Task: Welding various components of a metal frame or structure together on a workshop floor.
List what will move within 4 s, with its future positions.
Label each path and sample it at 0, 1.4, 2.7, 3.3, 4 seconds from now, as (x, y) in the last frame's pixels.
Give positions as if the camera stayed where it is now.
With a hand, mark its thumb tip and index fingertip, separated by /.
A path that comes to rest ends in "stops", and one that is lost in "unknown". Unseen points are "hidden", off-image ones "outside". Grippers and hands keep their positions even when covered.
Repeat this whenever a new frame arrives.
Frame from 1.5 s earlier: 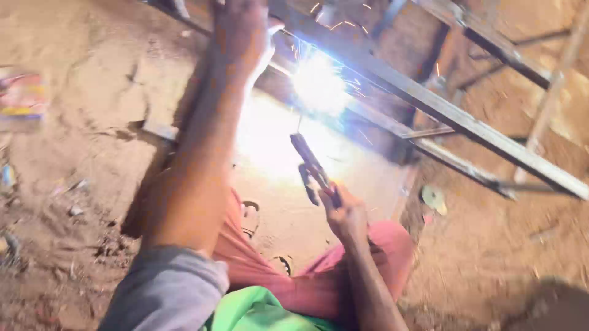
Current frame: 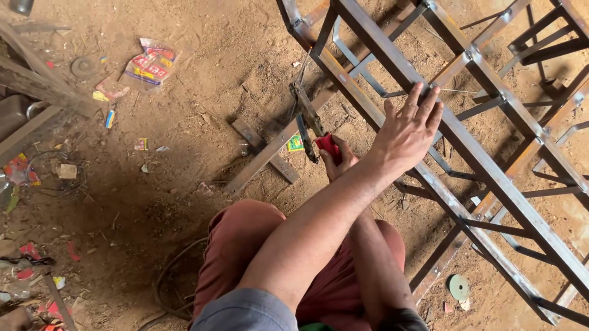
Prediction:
red-handled welding electrode holder: (313, 124) (317, 125) (319, 128) (320, 127) (306, 135)
welded steel lattice frame: (469, 147) (469, 147) (469, 147) (469, 147) (456, 147)
right hand: (323, 150)/(337, 136) (327, 153)/(334, 141) (326, 153)/(335, 141) (327, 152)/(337, 139) (311, 168)/(321, 150)

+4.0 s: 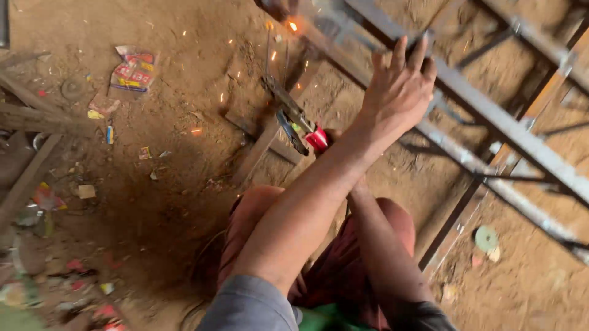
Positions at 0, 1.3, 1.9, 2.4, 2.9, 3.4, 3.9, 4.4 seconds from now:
red-handled welding electrode holder: (298, 120) outside outside outside outside outside outside outside
welded steel lattice frame: (469, 106) (522, 77) (467, 116) (462, 121) (455, 124) (452, 127) (468, 120) (462, 124)
left hand: (428, 91)/(429, 58) (483, 16)/(409, 66) (410, 92)/(388, 82) (401, 93)/(379, 86) (393, 95)/(370, 88) (391, 98)/(366, 92) (407, 93)/(390, 83) (402, 96)/(381, 88)
right hand: (310, 154)/(317, 133) outside outside outside outside outside outside outside

